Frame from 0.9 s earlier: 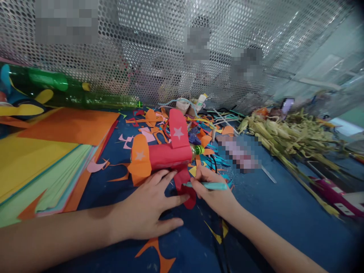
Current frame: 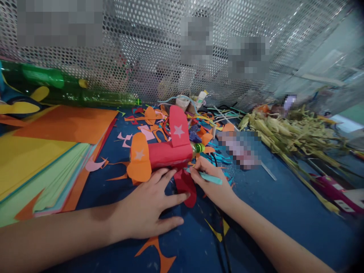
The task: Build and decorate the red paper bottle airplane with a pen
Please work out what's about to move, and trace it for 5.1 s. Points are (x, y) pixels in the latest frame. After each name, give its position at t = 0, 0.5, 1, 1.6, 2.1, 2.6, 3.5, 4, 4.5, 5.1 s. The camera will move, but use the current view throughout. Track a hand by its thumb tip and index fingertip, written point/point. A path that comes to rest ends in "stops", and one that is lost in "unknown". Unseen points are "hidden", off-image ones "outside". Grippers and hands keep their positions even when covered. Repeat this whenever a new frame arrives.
right hand: (192, 169)/(199, 176) (195, 177)/(203, 181) (195, 162)/(199, 168) (189, 166)/(196, 173) (190, 168)/(197, 174) (190, 170)/(197, 176) (191, 172)/(199, 178) (195, 170)/(202, 176) (193, 165)/(201, 172) (190, 164)/(198, 171)

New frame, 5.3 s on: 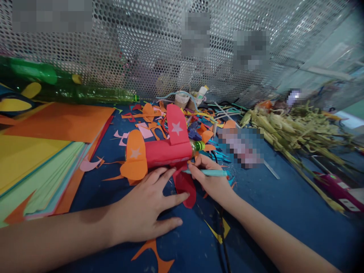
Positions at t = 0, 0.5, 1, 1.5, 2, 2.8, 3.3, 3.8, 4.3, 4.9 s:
right hand: (189, 165)/(197, 170) (193, 161)/(201, 170) (190, 163)/(197, 169) (192, 165)/(200, 171) (195, 167)/(203, 173) (197, 169)/(208, 174) (195, 169)/(204, 174) (191, 169)/(199, 174) (185, 168)/(193, 173) (182, 170)/(189, 171)

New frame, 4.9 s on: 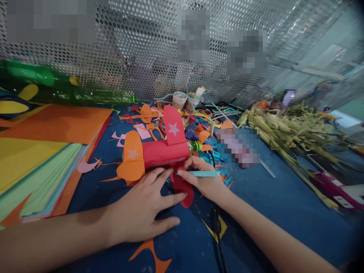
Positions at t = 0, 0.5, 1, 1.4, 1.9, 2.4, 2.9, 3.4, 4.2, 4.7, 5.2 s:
light blue pen: (198, 174) (206, 170) (204, 170) (204, 171) (203, 171) (204, 170) (203, 171) (203, 170) (201, 173) stops
right hand: (179, 170)/(186, 171) (192, 160)/(195, 170) (188, 162)/(197, 168) (189, 162)/(197, 169) (188, 163)/(197, 170) (189, 163)/(197, 170) (188, 164)/(196, 170) (189, 162)/(197, 169) (187, 167)/(195, 171) (185, 169)/(193, 172) (184, 170)/(191, 172)

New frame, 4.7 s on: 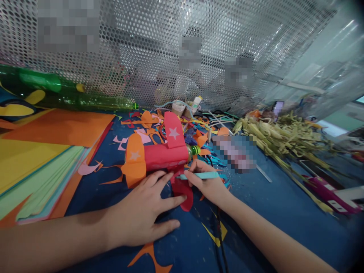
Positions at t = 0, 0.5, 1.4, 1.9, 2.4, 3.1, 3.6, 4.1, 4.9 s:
light blue pen: (199, 176) (199, 177) (201, 176) (201, 175) (200, 176) (201, 176) (200, 176) (207, 175) (204, 173)
right hand: (184, 172)/(192, 175) (183, 173)/(191, 175) (186, 172)/(194, 176) (186, 171)/(194, 176) (185, 171)/(193, 176) (187, 171)/(194, 176) (187, 170)/(194, 175) (190, 166)/(196, 175) (189, 166)/(198, 173)

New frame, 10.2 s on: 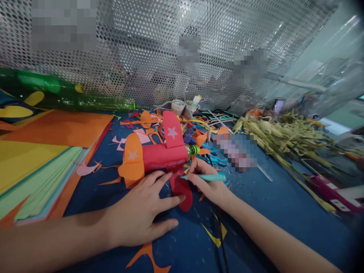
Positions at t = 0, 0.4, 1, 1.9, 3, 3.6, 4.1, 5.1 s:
right hand: (186, 173)/(193, 175) (187, 173)/(194, 176) (187, 173)/(193, 177) (187, 174)/(194, 178) (188, 173)/(195, 177) (189, 172)/(196, 176) (188, 172)/(195, 175) (192, 164)/(196, 173)

